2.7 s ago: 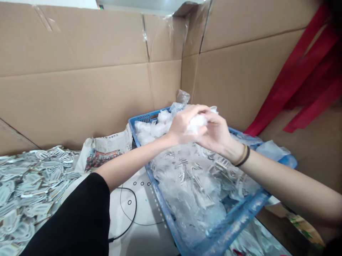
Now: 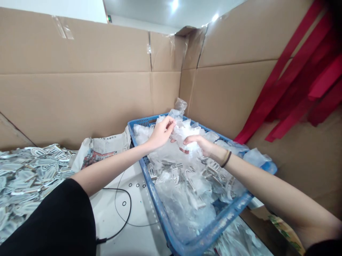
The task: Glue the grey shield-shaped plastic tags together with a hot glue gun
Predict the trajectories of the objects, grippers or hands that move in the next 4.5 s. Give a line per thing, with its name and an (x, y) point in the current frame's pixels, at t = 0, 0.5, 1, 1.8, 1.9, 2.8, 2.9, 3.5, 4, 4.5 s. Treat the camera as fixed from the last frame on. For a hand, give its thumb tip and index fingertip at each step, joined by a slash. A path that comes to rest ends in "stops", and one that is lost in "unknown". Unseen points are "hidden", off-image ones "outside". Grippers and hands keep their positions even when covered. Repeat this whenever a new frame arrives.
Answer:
crumpled wad of clear plastic bags: (188, 140) (187, 145) (187, 135) (184, 128) (183, 129) (179, 143) (178, 147) (170, 151) (166, 159) (161, 158)
left hand: (175, 125)/(176, 128) (186, 137)/(188, 140) (191, 145)/(191, 145) (185, 135)/(178, 142) (185, 134)/(178, 142) (185, 142)/(181, 141) (181, 142)/(180, 139) (176, 148)/(174, 145) (166, 146)/(171, 150) (165, 145)/(170, 145)

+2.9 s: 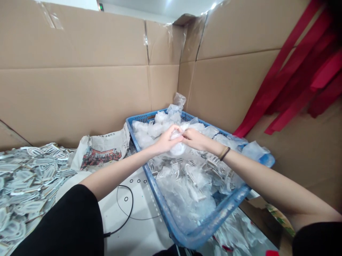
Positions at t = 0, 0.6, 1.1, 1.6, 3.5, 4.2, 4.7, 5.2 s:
crumpled wad of clear plastic bags: (178, 142) (170, 146) (166, 154) (161, 154) (144, 134) (148, 143) stops
left hand: (181, 137)/(179, 134) (176, 143)/(174, 140) (165, 142)/(171, 145) (164, 140)/(170, 141) (146, 129)/(146, 131) (155, 143)/(157, 131) (147, 136)/(150, 129) (156, 149)/(157, 131)
right hand: (179, 138)/(181, 144) (177, 148)/(181, 148) (175, 152)/(173, 157) (170, 164)/(158, 151) (150, 143)/(152, 126) (156, 144)/(152, 129) (157, 138)/(158, 125) (152, 131)/(151, 124)

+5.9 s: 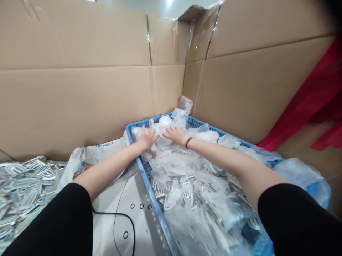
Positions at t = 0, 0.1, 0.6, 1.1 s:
large bunch of clear plastic bags: (165, 127) (165, 126) (168, 131) (167, 134)
left hand: (156, 156)/(160, 137) (159, 154)/(160, 135) (157, 132)/(160, 133) (161, 129)/(166, 127)
right hand: (173, 143)/(163, 137) (168, 142)/(161, 136) (179, 133)/(175, 126) (180, 135)/(178, 135)

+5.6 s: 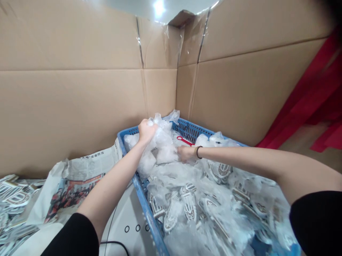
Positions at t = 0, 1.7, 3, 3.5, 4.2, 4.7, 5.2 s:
large bunch of clear plastic bags: (160, 134) (155, 131) (159, 137) (157, 135) (158, 134) (159, 135) (167, 137)
left hand: (155, 125)/(152, 126) (150, 121)/(147, 124) (155, 128)/(154, 129) (154, 127)/(152, 126) (153, 127)/(151, 125) (160, 128)/(159, 126) (166, 123)/(165, 121)
right hand: (179, 162)/(178, 157) (172, 127)/(174, 124) unknown

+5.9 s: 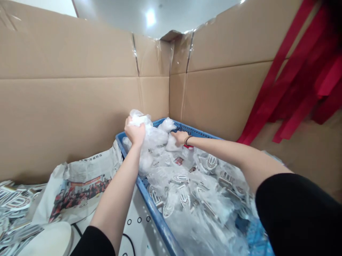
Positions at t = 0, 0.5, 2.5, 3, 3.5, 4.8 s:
large bunch of clear plastic bags: (147, 131) (156, 133) hidden hidden hidden (164, 148)
left hand: (140, 124)/(137, 119) (150, 128)/(147, 122) unknown
right hand: (178, 144)/(174, 136) (176, 139)/(170, 128) (233, 156)/(209, 147) (207, 131)/(212, 134) (232, 175)/(229, 170) (206, 250)/(178, 219)

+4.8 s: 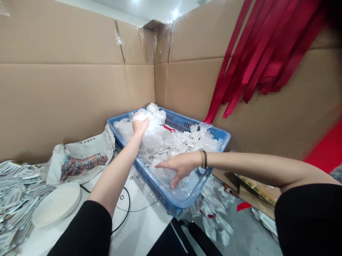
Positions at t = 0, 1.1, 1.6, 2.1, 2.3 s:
large bunch of clear plastic bags: (150, 128) (159, 120) (163, 118) (153, 112) (158, 114)
right hand: (173, 181)/(158, 170) (160, 113)/(157, 114) (158, 119)/(158, 118) (150, 120)/(158, 117) (156, 117)/(160, 120)

